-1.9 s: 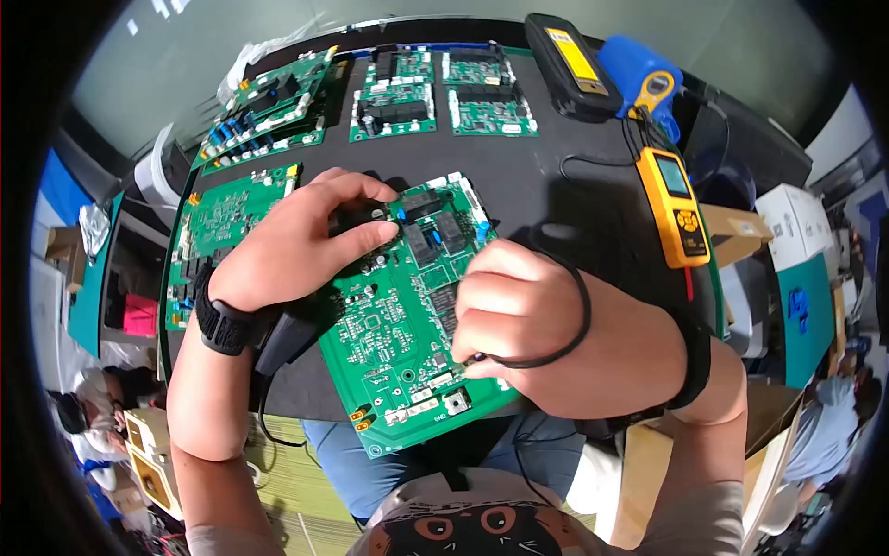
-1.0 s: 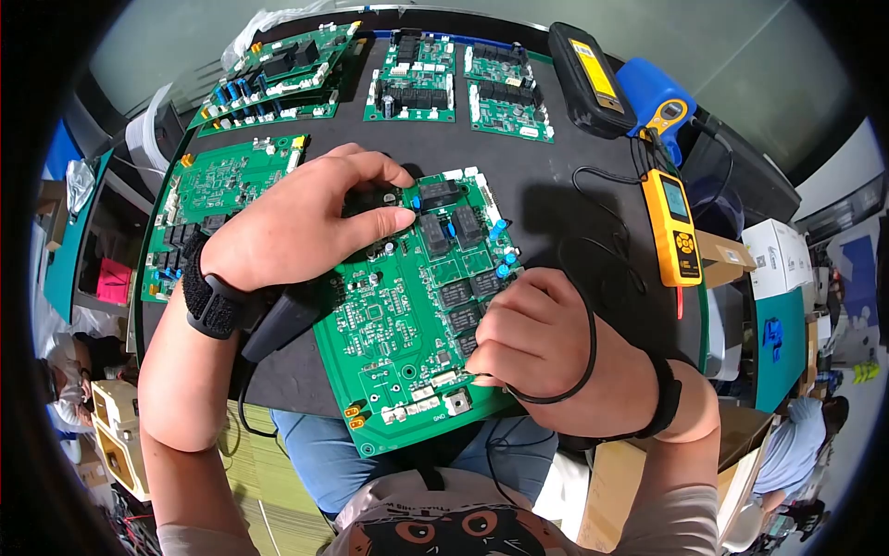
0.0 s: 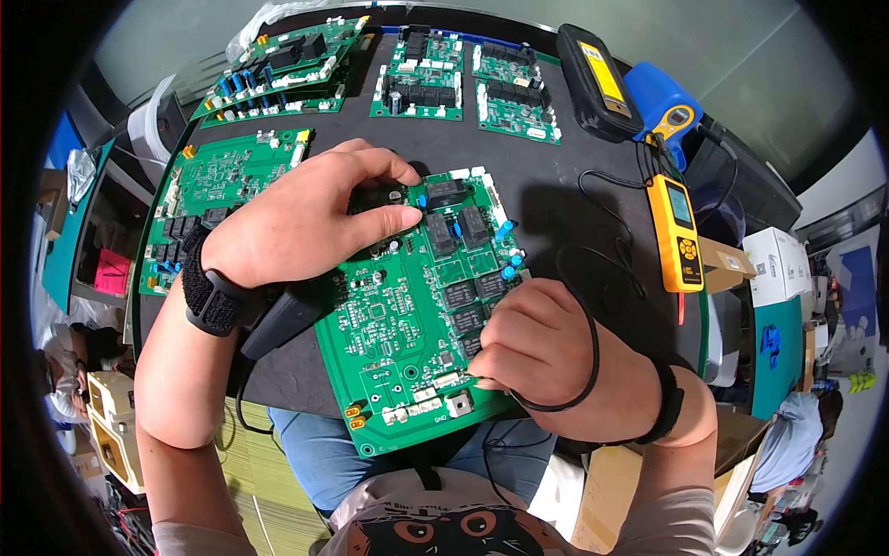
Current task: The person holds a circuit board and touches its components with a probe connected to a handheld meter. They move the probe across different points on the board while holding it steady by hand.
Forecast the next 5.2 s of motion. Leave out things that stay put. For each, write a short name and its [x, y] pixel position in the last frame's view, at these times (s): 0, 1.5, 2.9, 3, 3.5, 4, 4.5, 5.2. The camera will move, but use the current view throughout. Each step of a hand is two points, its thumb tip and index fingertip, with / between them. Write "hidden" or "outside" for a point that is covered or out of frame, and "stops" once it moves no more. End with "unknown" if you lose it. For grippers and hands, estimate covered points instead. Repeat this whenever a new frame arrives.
black wired test probe with metal tip: [504, 389] [501, 397] [486, 410] [485, 410] [476, 416] stops
right hand: [506, 382]/[493, 369] [500, 389]/[489, 368] [494, 392]/[485, 368] stops

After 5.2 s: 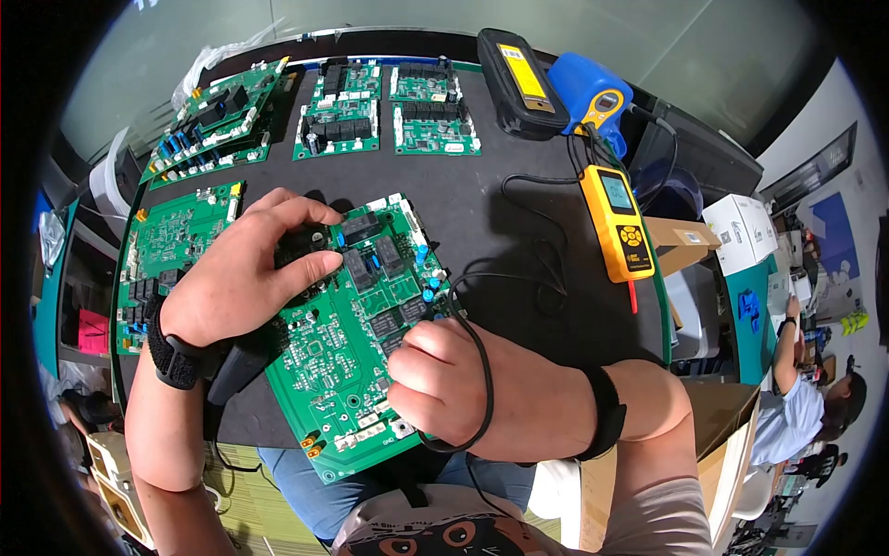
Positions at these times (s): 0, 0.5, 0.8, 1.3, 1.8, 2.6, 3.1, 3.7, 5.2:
black wired test probe with metal tip: [421, 436] [443, 415] [450, 402] [446, 413] [447, 415] [445, 416] stops
right hand: [431, 416]/[410, 395] [436, 405]/[418, 389] [446, 398]/[416, 389] [446, 406]/[413, 393] [444, 408]/[414, 394] [444, 407]/[422, 396] [445, 408]/[421, 397] [445, 407]/[420, 398] [435, 402]/[410, 396]

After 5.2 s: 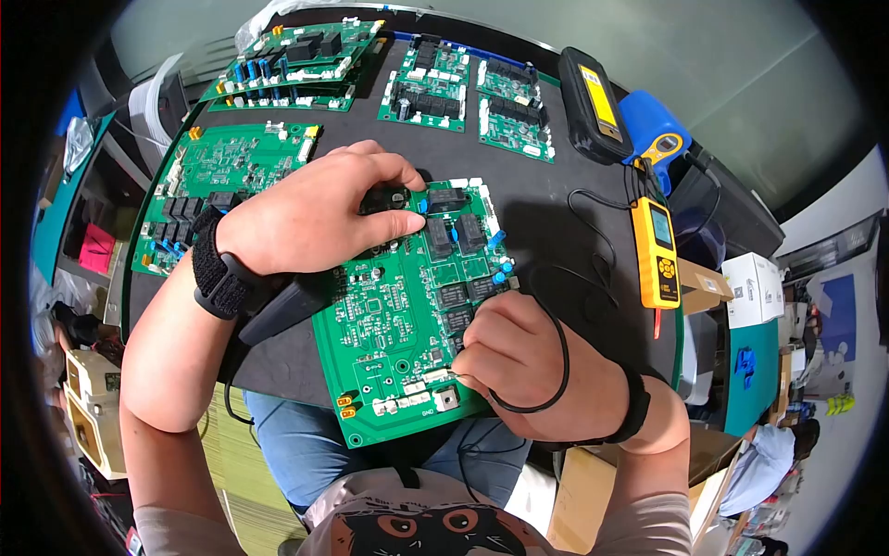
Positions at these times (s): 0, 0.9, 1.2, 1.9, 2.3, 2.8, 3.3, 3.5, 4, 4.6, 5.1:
black wired test probe with metal tip: [489, 391] [492, 390] [506, 375] [529, 296] [526, 303] [524, 303] [530, 287] [537, 269] [525, 282] [520, 293] [518, 297]
right hand: [482, 381]/[466, 370] [492, 386]/[481, 371] [504, 369]/[494, 354] [522, 305]/[521, 285] [517, 307]/[506, 290] [518, 311]/[509, 292] [520, 298]/[512, 283] [523, 280]/[521, 263] [518, 295]/[516, 274] [513, 308]/[504, 290] [512, 311]/[504, 292]

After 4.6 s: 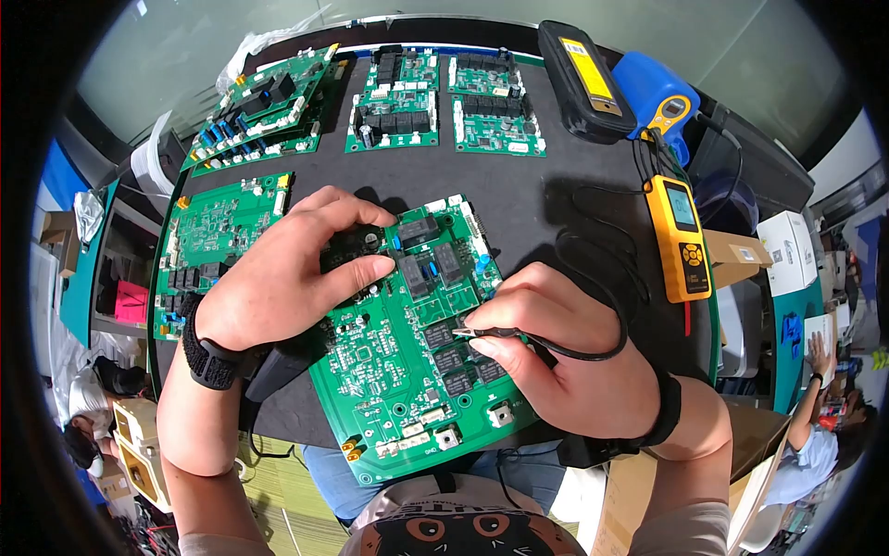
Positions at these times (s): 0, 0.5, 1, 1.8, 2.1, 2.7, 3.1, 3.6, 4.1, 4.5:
black wired test probe with metal tip: [500, 332] [498, 336] [498, 336] [484, 377] [481, 386] [480, 397] [480, 399] [523, 413] [560, 379] [590, 369]
right hand: [496, 347]/[478, 333] [497, 349]/[478, 336] [487, 350]/[473, 333] [486, 419]/[477, 403] [487, 429]/[482, 418] [479, 429]/[470, 422] [477, 428]/[465, 423] [493, 411]/[479, 411] [521, 375]/[517, 370] [563, 368]/[552, 355]

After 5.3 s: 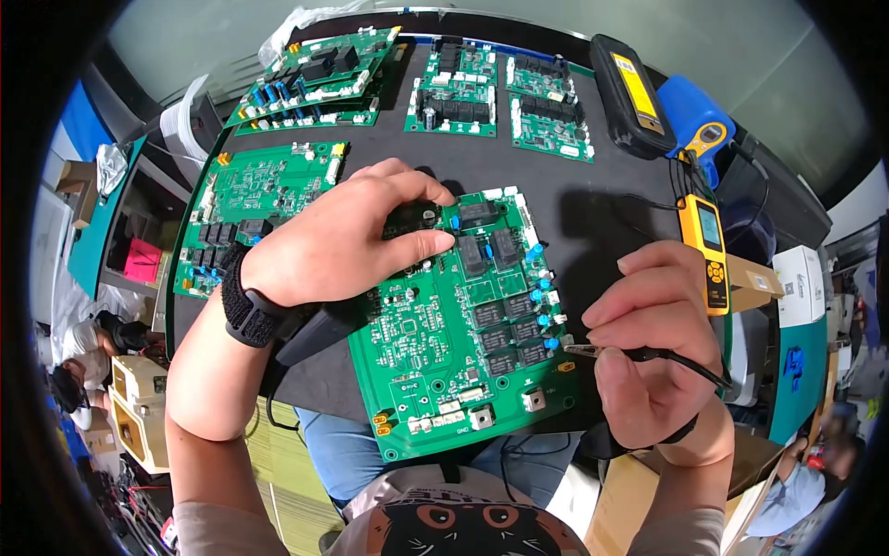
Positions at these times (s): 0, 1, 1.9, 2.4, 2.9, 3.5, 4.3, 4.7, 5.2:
black wired test probe with metal tip: [625, 354] [618, 357] [612, 360] [607, 362] [604, 360] [600, 362] stops
right hand: [587, 349]/[594, 335] [576, 353]/[584, 339] [582, 359]/[580, 342] [570, 358]/[574, 343] [565, 356]/[571, 343] [562, 358]/[565, 344] [569, 367]/[563, 352] [569, 365]/[562, 349] [558, 363]/[558, 348]

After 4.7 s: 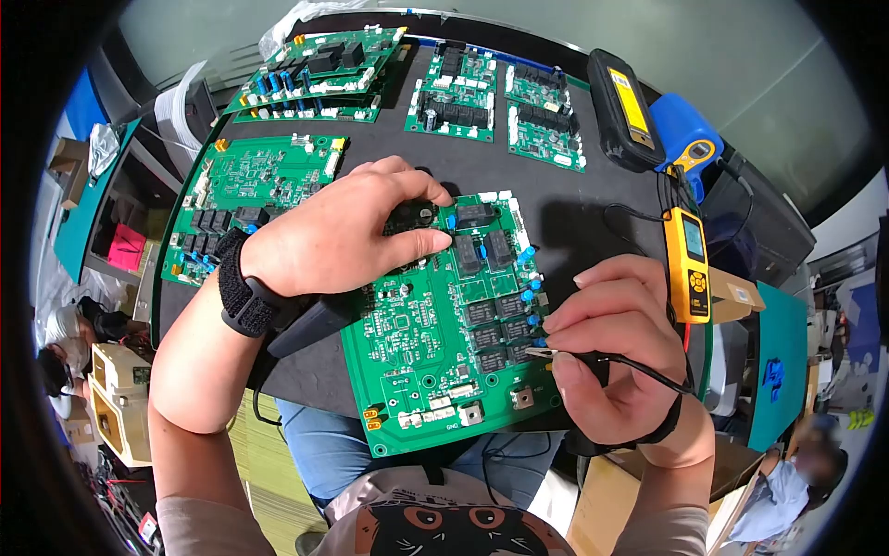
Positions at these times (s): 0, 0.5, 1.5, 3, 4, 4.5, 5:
black wired test probe with metal tip: [588, 360] [588, 361] [586, 362] [580, 361] [572, 351] [557, 345] hidden
left hand: [436, 246]/[438, 203] [440, 248]/[439, 203] [437, 246]/[439, 200] [436, 249]/[438, 203] [428, 212]/[412, 163] [425, 214]/[410, 169] [425, 214]/[412, 172]
right hand: [561, 361]/[557, 345] [550, 360]/[553, 343] [548, 360]/[550, 344] [539, 360]/[540, 346] [536, 351]/[534, 334] [526, 349]/[518, 331] unknown

